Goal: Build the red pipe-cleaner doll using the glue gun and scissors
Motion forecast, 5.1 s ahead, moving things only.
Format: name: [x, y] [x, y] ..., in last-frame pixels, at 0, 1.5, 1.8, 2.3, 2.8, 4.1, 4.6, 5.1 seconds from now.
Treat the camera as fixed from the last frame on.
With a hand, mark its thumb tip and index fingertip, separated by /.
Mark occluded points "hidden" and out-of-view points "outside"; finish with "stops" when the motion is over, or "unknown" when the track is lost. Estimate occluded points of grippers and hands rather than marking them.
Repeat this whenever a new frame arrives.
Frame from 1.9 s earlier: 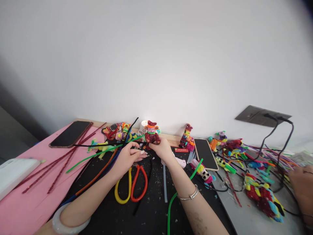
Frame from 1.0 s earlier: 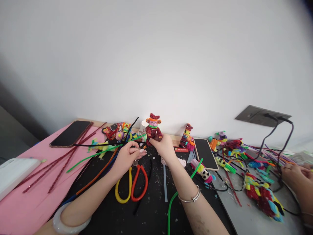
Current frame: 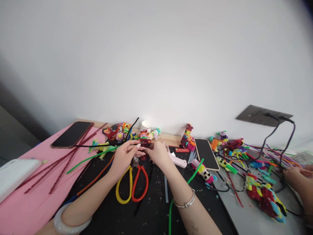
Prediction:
small red lighter: [182, 150] [182, 150] [182, 150] [182, 150] [180, 147] [154, 150] [152, 150] [153, 154]
left hand: [141, 144]/[140, 143] [144, 150]/[147, 146] [143, 151]/[147, 145] [143, 150]/[146, 144] [143, 150]/[146, 145] [153, 161]/[152, 170] [152, 161]/[151, 169] [151, 163]/[152, 166]

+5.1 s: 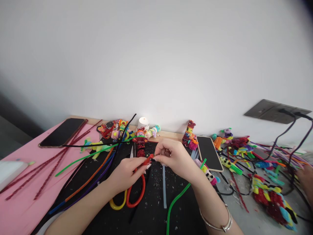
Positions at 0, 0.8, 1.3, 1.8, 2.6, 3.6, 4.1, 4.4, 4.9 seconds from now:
small red lighter: [148, 160] [150, 161] [147, 154] [149, 154] hidden [187, 153] stops
green pipe cleaner: [94, 153] [94, 153] [94, 153] [94, 153] [94, 153] [94, 153] [94, 153] [94, 153] [80, 160]
short black pipe cleaner: [134, 211] [134, 211] [134, 211] [134, 211] [134, 211] [136, 207] [153, 187] [153, 178] [146, 182]
left hand: [148, 166]/[149, 169] [150, 168]/[148, 175] [149, 161]/[147, 169] [150, 164]/[146, 173] [137, 149]/[140, 154] [142, 171]/[139, 178] [143, 166]/[137, 173] [139, 157]/[136, 161] [119, 140]/[121, 139]
right hand: [155, 157]/[157, 157] [159, 156]/[160, 159] [162, 147]/[165, 149] [146, 159]/[150, 160] [187, 148]/[183, 148] [151, 168]/[151, 168] [157, 161]/[157, 159] [162, 160]/[164, 157] [159, 168]/[154, 167]

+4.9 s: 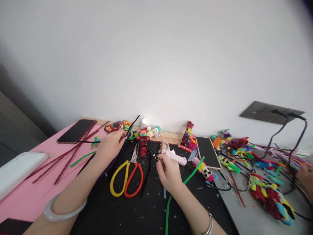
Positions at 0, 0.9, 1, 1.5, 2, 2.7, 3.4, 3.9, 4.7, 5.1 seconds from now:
green pipe cleaner: [90, 154] [101, 149] [101, 150] [99, 154] [94, 153] [146, 136] [186, 187] [174, 197] [183, 197] [194, 202]
long black pipe cleaner: [129, 131] [129, 131] [129, 131] [123, 123] [122, 127] [119, 140] stops
left hand: [125, 137]/[127, 136] [129, 139]/[131, 138] [129, 138]/[131, 136] [123, 131]/[126, 127] [120, 131]/[121, 126] [131, 139]/[132, 139] [137, 145]/[140, 147] [152, 159]/[143, 174] [152, 154]/[151, 166] [153, 159]/[146, 170]
right hand: [159, 161]/[155, 161] [157, 163]/[154, 166] [157, 163]/[155, 165] [158, 162]/[155, 165] [157, 162]/[154, 163] [154, 130]/[152, 136] [167, 154]/[173, 163] [159, 173]/[154, 187] [160, 171]/[166, 182] [157, 172]/[163, 182]

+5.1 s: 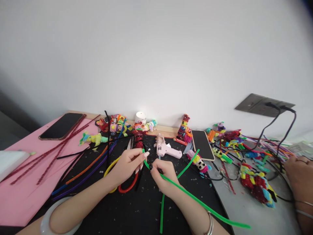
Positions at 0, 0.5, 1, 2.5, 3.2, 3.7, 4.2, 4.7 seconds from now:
green pipe cleaner: [189, 194] [198, 190] [188, 173] [173, 152] [172, 152] [172, 151] [173, 154] [173, 154]
left hand: [148, 153]/[140, 165] [149, 154]/[154, 157] [149, 155]/[156, 151] [145, 152]/[145, 159] [145, 161]/[148, 154] [146, 152]/[147, 156] [143, 156]/[145, 160] [146, 157]/[143, 163]
right hand: [152, 166]/[158, 176] [154, 163]/[161, 176] [149, 165]/[156, 173] [154, 159]/[155, 163] [158, 156]/[158, 161] [159, 155]/[159, 158] [156, 158]/[157, 161] [155, 159]/[156, 164]

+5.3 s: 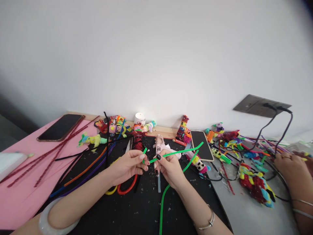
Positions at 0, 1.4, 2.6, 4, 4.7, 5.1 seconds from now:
green pipe cleaner: [174, 153] [172, 148] [166, 144] [168, 141] [167, 140] [165, 139]
left hand: [146, 156]/[145, 161] [147, 160]/[147, 164] [149, 160]/[145, 171] [151, 164]/[151, 156] [150, 171]/[147, 170] [151, 171]/[148, 169]
right hand: [158, 155]/[159, 159] [156, 158]/[156, 160] [156, 160]/[152, 159] [156, 155]/[156, 161] [154, 160]/[154, 165] [154, 159]/[155, 165]

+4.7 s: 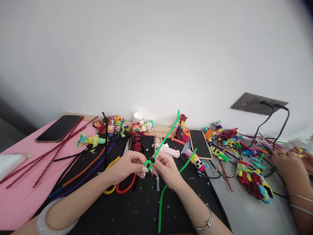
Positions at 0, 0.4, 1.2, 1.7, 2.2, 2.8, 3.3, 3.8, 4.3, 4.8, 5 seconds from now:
green pipe cleaner: [165, 139] [163, 138] [156, 137] [156, 137] [163, 137] [188, 154] [191, 162] [198, 171] [196, 174] [195, 178] [195, 177]
left hand: [149, 169]/[145, 169] [149, 170]/[146, 168] [148, 175]/[144, 174] [149, 176]/[142, 175] [148, 169]/[148, 163] [146, 162]/[146, 163] [147, 165]/[145, 164] [147, 163]/[147, 164] [145, 161]/[146, 162] stops
right hand: [152, 158]/[153, 164] [152, 158]/[154, 164] [148, 165]/[154, 169] [148, 165]/[154, 169] [152, 157]/[156, 164] [153, 159]/[153, 165] [150, 160]/[150, 168] [151, 159]/[152, 168] [151, 160]/[154, 170] [150, 160]/[153, 170] [149, 160]/[152, 170]

